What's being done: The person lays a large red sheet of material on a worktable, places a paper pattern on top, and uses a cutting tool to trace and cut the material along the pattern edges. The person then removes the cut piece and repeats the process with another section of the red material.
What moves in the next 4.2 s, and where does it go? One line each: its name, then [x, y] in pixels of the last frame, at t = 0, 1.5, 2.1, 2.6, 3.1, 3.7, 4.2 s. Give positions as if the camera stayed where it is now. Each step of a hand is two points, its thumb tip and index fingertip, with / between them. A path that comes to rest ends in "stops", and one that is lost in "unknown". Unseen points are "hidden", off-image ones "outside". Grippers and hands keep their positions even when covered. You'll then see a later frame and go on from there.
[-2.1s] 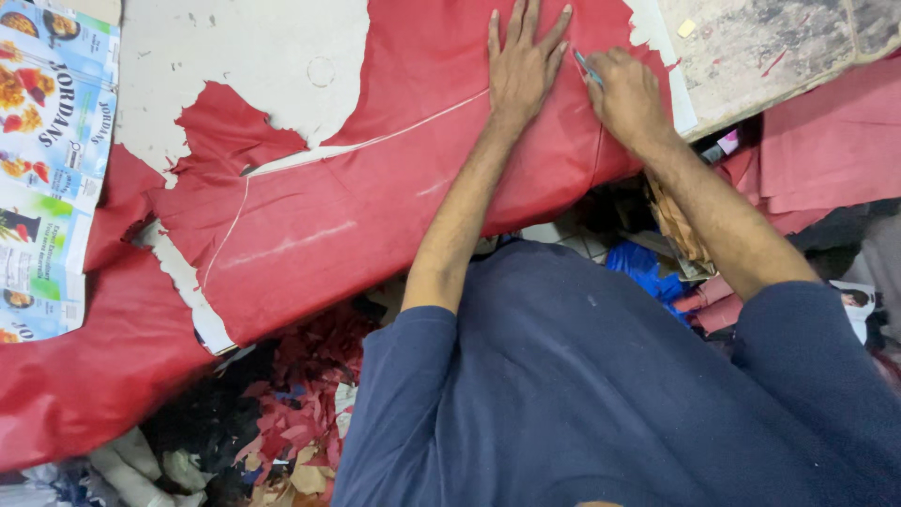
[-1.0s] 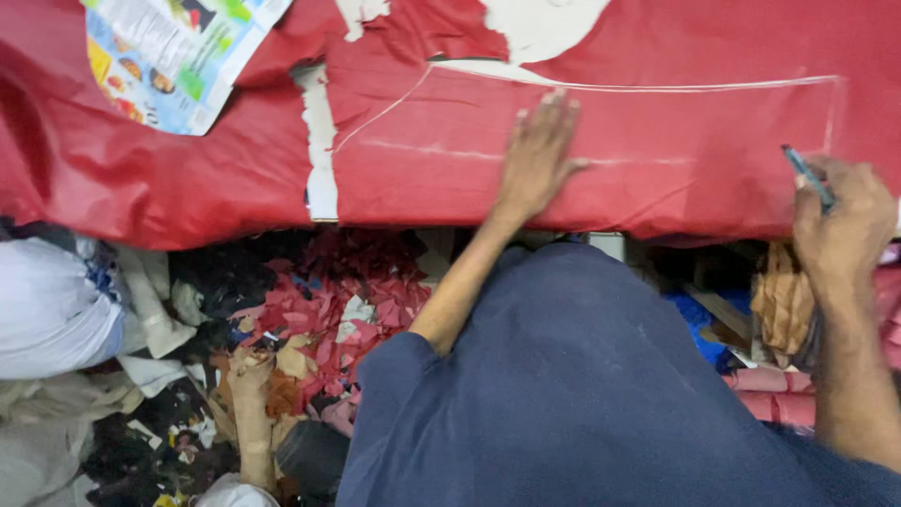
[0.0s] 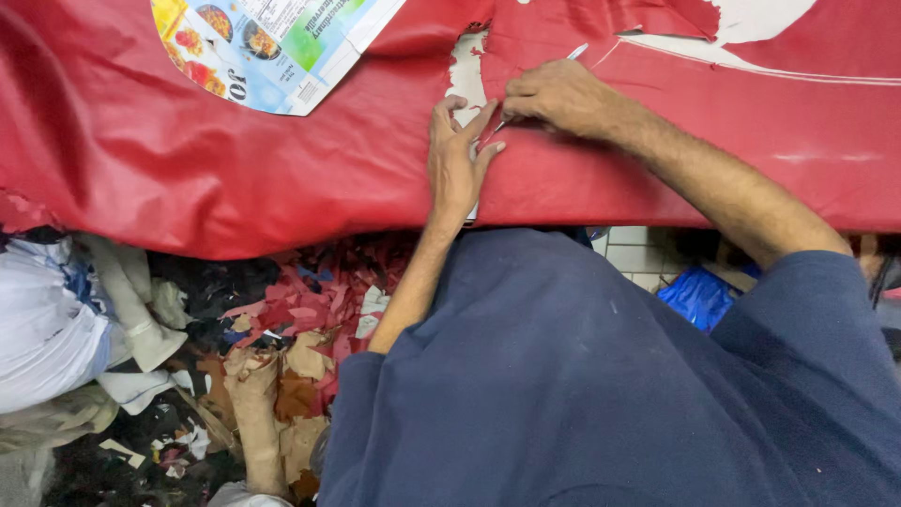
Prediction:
blue utility knife: [542, 87] hidden [549, 158] [542, 156] stops
red leather hide with cutouts: [690, 194] [683, 196] [675, 198] [653, 202] stops
left hand: [501, 149]/[493, 103] [501, 116]/[480, 70] [456, 92]/[456, 82] [439, 112]/[438, 100] [486, 145]/[488, 123] [479, 139]/[475, 127] [481, 151]/[496, 128]
right hand: [527, 121]/[512, 113] [681, 0]/[673, 2] [524, 152]/[525, 152] [515, 151]/[513, 145] [514, 149]/[523, 154] [518, 160]/[507, 142] [511, 159]/[505, 145]

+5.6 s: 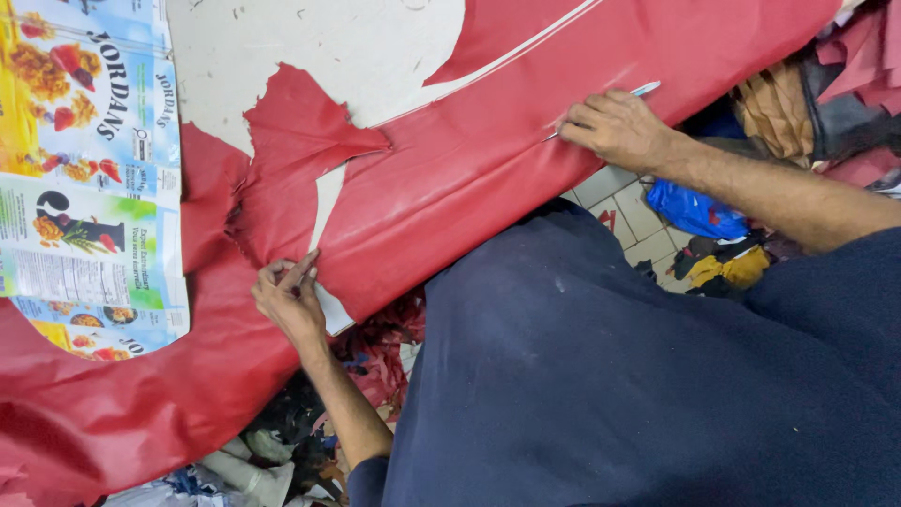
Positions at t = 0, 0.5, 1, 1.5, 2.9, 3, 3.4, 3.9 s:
blue utility knife: [608, 110] [712, 37] outside outside outside outside outside hidden
long red leather panel with pink underside: [472, 134] [472, 134] [472, 134] [520, 94] outside outside outside outside
red leather hide with cutouts: [486, 204] [486, 204] [486, 204] [486, 204] [486, 204] [486, 204] [617, 123] [657, 96]
left hand: [317, 271]/[309, 252] [312, 274]/[303, 256] [312, 265]/[303, 254] [326, 224]/[313, 232] outside outside outside outside
right hand: [585, 134]/[568, 129] [687, 73]/[663, 65] outside [735, 0]/outside outside outside outside outside

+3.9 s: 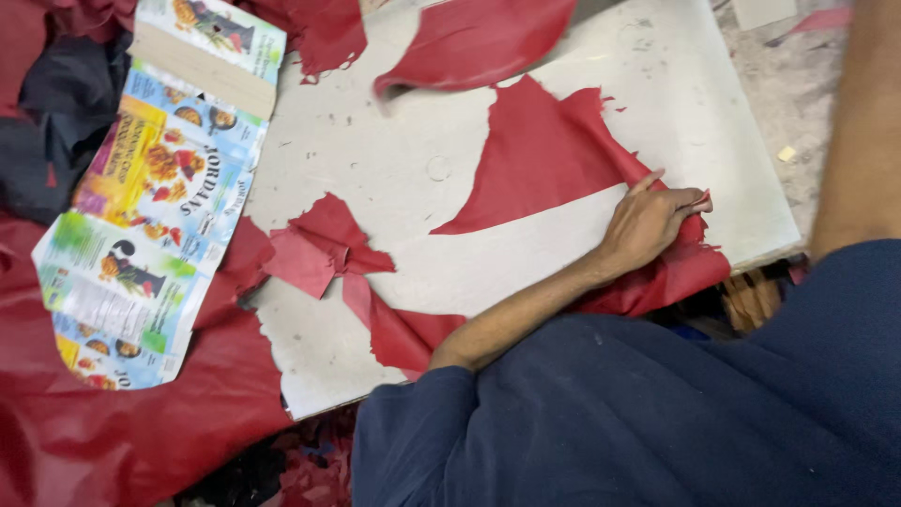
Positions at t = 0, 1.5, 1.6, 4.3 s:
red leather hide with cutouts: [633, 286] [480, 156] [487, 153] outside
left hand: [684, 201]/[699, 193] [214, 188]/[201, 175] [236, 206]/[218, 196] [518, 470]/[582, 442]
right hand: [685, 39]/[691, 37] [752, 25]/[767, 10] [726, 67]/[755, 50] [349, 143]/[322, 120]

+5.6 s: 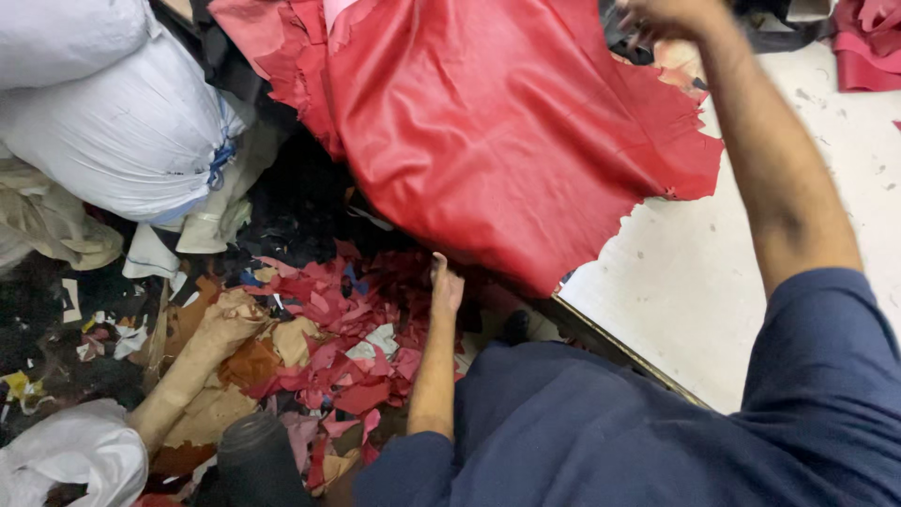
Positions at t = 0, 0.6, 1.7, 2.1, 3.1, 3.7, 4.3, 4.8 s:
large ragged red leather hide: [493, 134] [551, 145] [822, 461] [814, 433] [879, 427] [867, 406] [876, 409] [894, 430]
left hand: [439, 241]/[444, 228] [532, 252]/[541, 235] [645, 351]/[616, 316] [623, 370]/[626, 338] [764, 232]/[800, 194] [666, 239]/[660, 232] [629, 243]/[620, 241] [731, 350]/[752, 313]

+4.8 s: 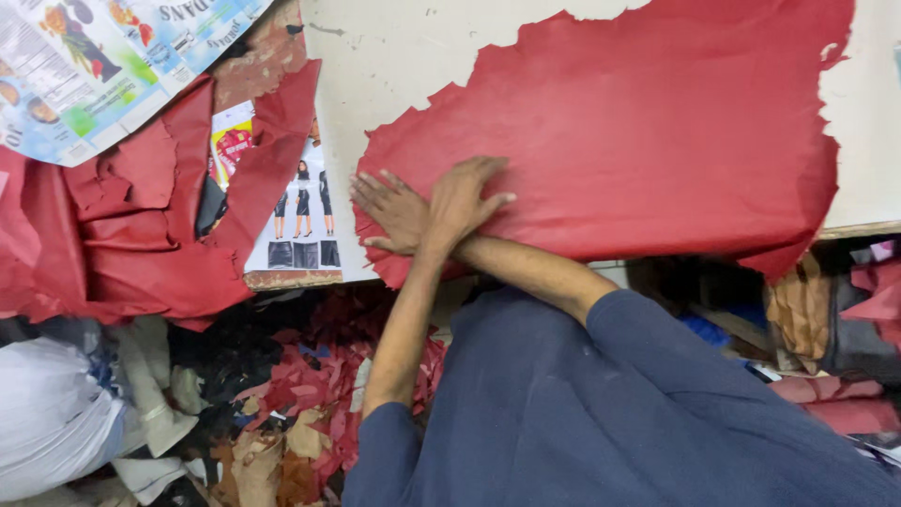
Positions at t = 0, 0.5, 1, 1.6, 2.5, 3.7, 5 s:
long red leather panel with pink underside: hidden hidden hidden hidden outside [587, 121] [586, 99]
left hand: [494, 196]/[488, 155] [441, 127]/[402, 95] [731, 394]/[752, 368] [773, 435]/[746, 429] [608, 155]/[555, 80] [475, 184]/[440, 161] [450, 156]/[403, 143]
right hand: [363, 246]/[345, 186] [781, 137]/[848, 92] [770, 161]/[810, 126] [630, 342]/[610, 335] outside [656, 116]/[675, 64] [666, 98]/[686, 40]

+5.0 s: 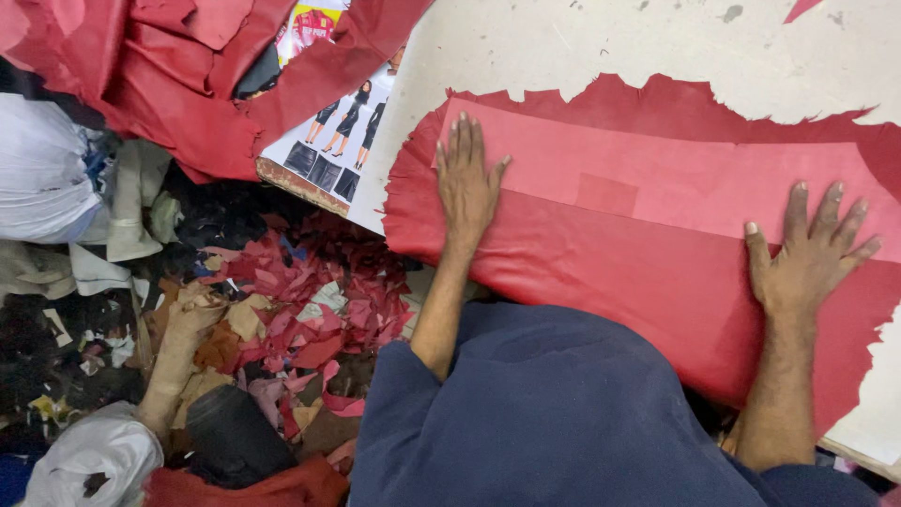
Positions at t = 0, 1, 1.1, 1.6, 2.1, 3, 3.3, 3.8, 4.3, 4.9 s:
blue utility knife: outside outside outside outside outside outside outside [875, 148] [900, 194] outside
long red leather panel with pink underside: [669, 180] [654, 180] [648, 177] [656, 181] [659, 182] [665, 174] stops
left hand: [511, 160]/[474, 121] [477, 168]/[458, 144] [478, 168]/[460, 141] [724, 219]/[741, 203] [820, 238]/[863, 200] [829, 202]/[832, 151] [841, 216]/[823, 141] [831, 226]/[821, 134] [818, 228]/[805, 126] [812, 221]/[801, 122]
right hand: [743, 225]/[798, 182] [755, 249]/[825, 225] [754, 247]/[819, 224] outside outside outside outside [840, 149]/[838, 123] [866, 198]/[857, 170] [900, 231]/[883, 199]

